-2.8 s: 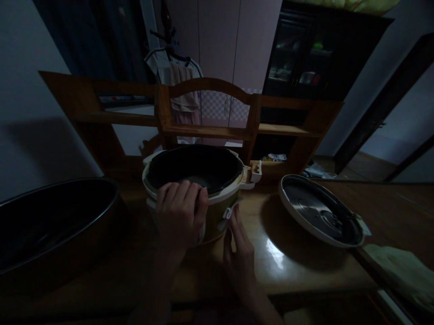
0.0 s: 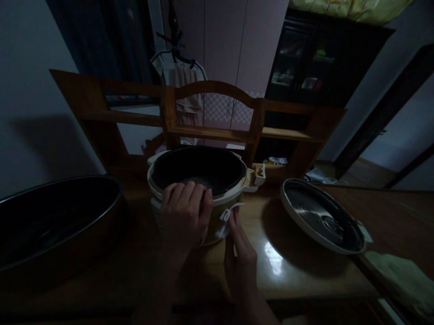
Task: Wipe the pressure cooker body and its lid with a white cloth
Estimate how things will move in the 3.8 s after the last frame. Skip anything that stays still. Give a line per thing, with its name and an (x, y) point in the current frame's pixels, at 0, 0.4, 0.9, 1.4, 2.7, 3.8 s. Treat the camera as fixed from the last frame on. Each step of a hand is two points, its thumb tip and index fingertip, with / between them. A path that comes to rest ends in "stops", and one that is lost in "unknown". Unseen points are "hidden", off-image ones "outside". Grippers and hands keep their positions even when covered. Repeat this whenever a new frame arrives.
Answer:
small white cloth: (226, 219) (223, 228) (236, 219) (221, 223) (222, 217) (221, 214)
right hand: (233, 238)/(232, 214) (232, 252)/(226, 230) (240, 229)/(241, 208) (233, 246)/(225, 224) (230, 238)/(224, 217) (229, 238)/(217, 220)

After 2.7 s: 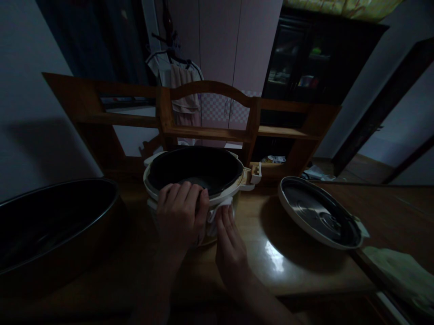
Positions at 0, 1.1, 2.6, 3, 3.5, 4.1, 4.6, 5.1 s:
small white cloth: (218, 216) (218, 213) (232, 229) (241, 206) (240, 209) (233, 227) (239, 207) (236, 219)
right hand: (227, 237)/(220, 216) (226, 236)/(214, 219) (237, 235)/(228, 220) (244, 210)/(238, 198) (240, 213)/(234, 203) (234, 234)/(225, 223) (242, 214)/(239, 196) (239, 224)/(230, 213)

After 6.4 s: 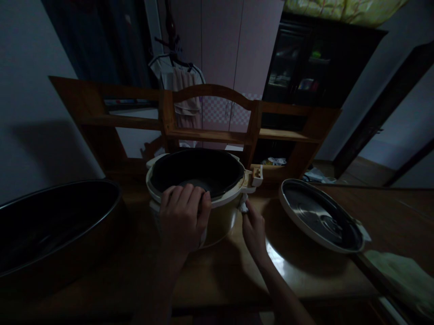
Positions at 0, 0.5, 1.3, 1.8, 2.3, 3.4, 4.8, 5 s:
small white cloth: (243, 205) (237, 219) (238, 219) (231, 224) (234, 216) (237, 217) (236, 226) (238, 221)
right hand: (245, 210)/(240, 196) (238, 224)/(232, 211) (239, 224)/(232, 211) (238, 236)/(238, 211) (242, 225)/(240, 203) (244, 229)/(239, 204) (239, 235)/(233, 217) (239, 227)/(234, 212)

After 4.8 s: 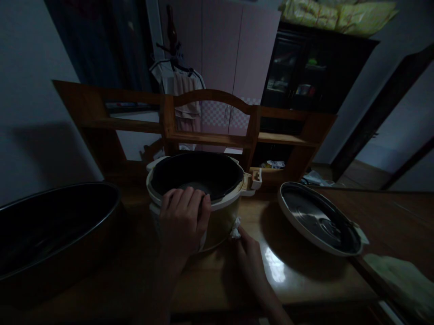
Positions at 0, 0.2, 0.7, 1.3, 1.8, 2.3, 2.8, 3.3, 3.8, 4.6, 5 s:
small white cloth: (235, 229) (237, 224) (239, 215) (241, 206) (236, 214) (229, 233) (220, 232) (211, 235) (212, 248) (240, 222) (227, 239)
right hand: (238, 238)/(232, 220) (239, 230)/(234, 216) (241, 192)/(236, 188) (242, 209)/(236, 201) (238, 222)/(242, 202) (235, 250)/(235, 224) (230, 253)/(227, 226) (224, 250)/(212, 229) (222, 267)/(213, 242) (248, 232)/(241, 218) (235, 247)/(230, 232)

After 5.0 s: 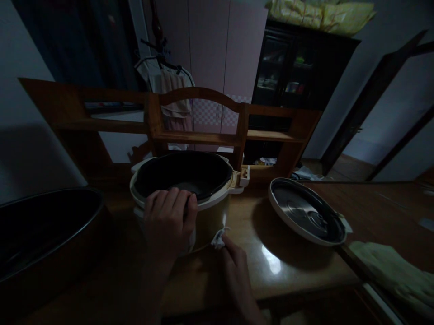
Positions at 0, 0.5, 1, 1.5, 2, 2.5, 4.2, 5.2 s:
small white cloth: (218, 237) (227, 236) (231, 216) (212, 245) (222, 253) (265, 259) hidden (328, 265)
round pressure cooker lid: (307, 211) (307, 211) (307, 211) (307, 211) (307, 211) (307, 211) (317, 214) (293, 223)
left hand: (193, 199)/(190, 204) (193, 200)/(190, 204) (193, 200)/(190, 205) (193, 200)/(190, 205) (193, 199)/(190, 205) (193, 199)/(190, 204) (297, 215)/(290, 218) (279, 248)/(283, 244)
right hand: (226, 245)/(221, 231) (237, 237)/(229, 246) (233, 219)/(224, 217) (215, 256)/(206, 244) (228, 255)/(221, 253) (273, 263)/(267, 256) unknown

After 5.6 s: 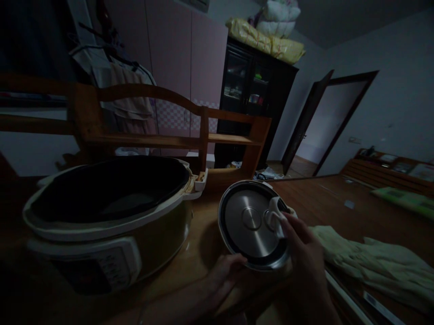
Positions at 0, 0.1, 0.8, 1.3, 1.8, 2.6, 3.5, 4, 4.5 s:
small white cloth: (279, 215) (270, 202) (245, 226) (251, 199) (243, 206) (247, 204) (243, 224) (259, 224) (259, 212)
left hand: (248, 261)/(249, 251) (247, 261)/(248, 250) (243, 261)/(244, 253) (242, 260)/(243, 253) (240, 254)/(241, 248) unknown
right hand: (282, 219)/(281, 210) (274, 209)/(273, 202) (250, 231)/(245, 230) (258, 209)/(246, 196) (239, 229)/(236, 206) (242, 221)/(240, 204) (244, 235)/(237, 235) (262, 238)/(251, 232) (254, 237)/(256, 211)

